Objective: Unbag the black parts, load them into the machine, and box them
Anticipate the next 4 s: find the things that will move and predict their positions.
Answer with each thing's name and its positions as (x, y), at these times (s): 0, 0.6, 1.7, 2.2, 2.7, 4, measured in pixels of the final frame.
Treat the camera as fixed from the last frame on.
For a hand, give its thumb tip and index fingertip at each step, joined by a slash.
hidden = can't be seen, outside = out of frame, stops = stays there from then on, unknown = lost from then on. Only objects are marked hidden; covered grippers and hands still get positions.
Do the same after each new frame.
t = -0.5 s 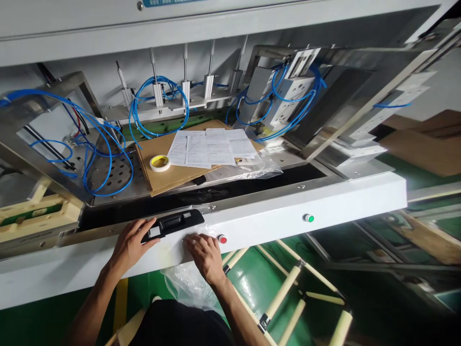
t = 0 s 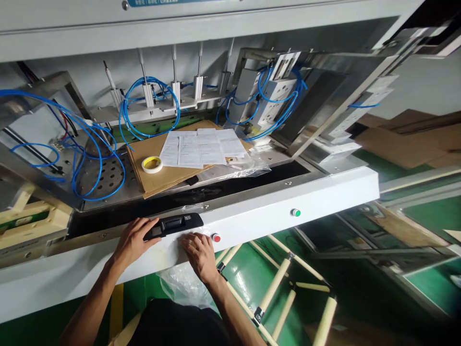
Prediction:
long black plastic part: (173, 224) (167, 225) (165, 223) (165, 225) (176, 229) (164, 229)
left hand: (156, 235)/(158, 219) (142, 254)/(141, 246) (132, 231)/(132, 229) (123, 226)/(122, 227) (157, 242)/(160, 228) (151, 224)/(155, 225)
right hand: (185, 244)/(177, 237) (183, 237)/(178, 235) (194, 217)/(187, 213) (159, 220)/(159, 217) (162, 221)/(162, 225) (160, 225)/(159, 223)

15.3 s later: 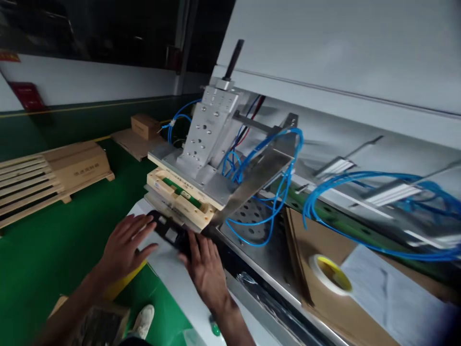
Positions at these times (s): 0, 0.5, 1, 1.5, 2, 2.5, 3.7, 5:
long black plastic part: (169, 231) (178, 187) (178, 189) (177, 192) (160, 180) (160, 180) hidden hidden
left hand: (155, 244)/(157, 227) (154, 261)/(162, 259) (164, 222)/(169, 221) (164, 191)/(162, 178) outside/(197, 336) outside outside (201, 345)/outside
right hand: (180, 249)/(187, 225) (183, 190)/(189, 187) unknown

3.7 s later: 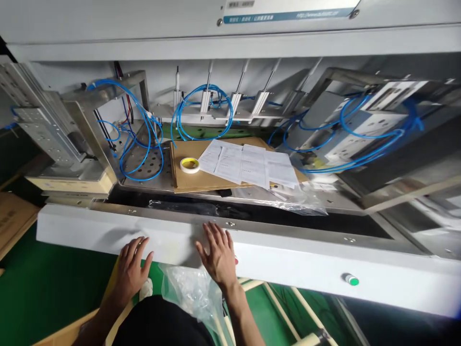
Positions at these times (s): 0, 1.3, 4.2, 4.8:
left hand: (151, 252)/(149, 238) (137, 247)/(143, 242) outside outside
right hand: (200, 240)/(205, 223) (206, 237)/(213, 216) outside outside

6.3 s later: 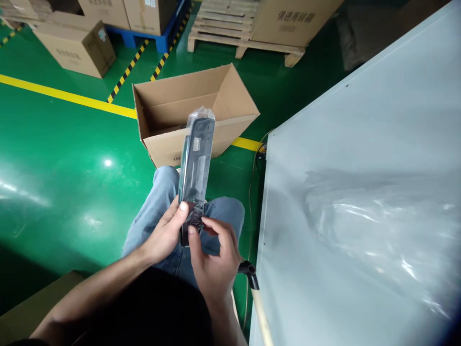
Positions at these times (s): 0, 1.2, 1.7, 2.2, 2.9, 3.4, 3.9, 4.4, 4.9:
black part in clear plastic bag: (195, 176) (202, 172) (192, 173) (187, 165) (213, 208) (210, 217) (211, 231) (207, 235) (203, 238)
left hand: (186, 198)/(197, 202) (194, 206)/(195, 199) (183, 194)/(193, 200) (184, 204)/(186, 203) (202, 219)/(209, 223) (200, 222)/(207, 232) (197, 226)/(203, 243) (197, 235)/(201, 242) (189, 229)/(194, 238)
right hand: (195, 226)/(201, 217) (195, 221)/(200, 220) (208, 224)/(208, 227) (202, 222)/(199, 217) (222, 205)/(224, 202) (236, 210)/(238, 208) (256, 200)/(249, 205) (260, 201)/(258, 200) (282, 204)/(268, 211)

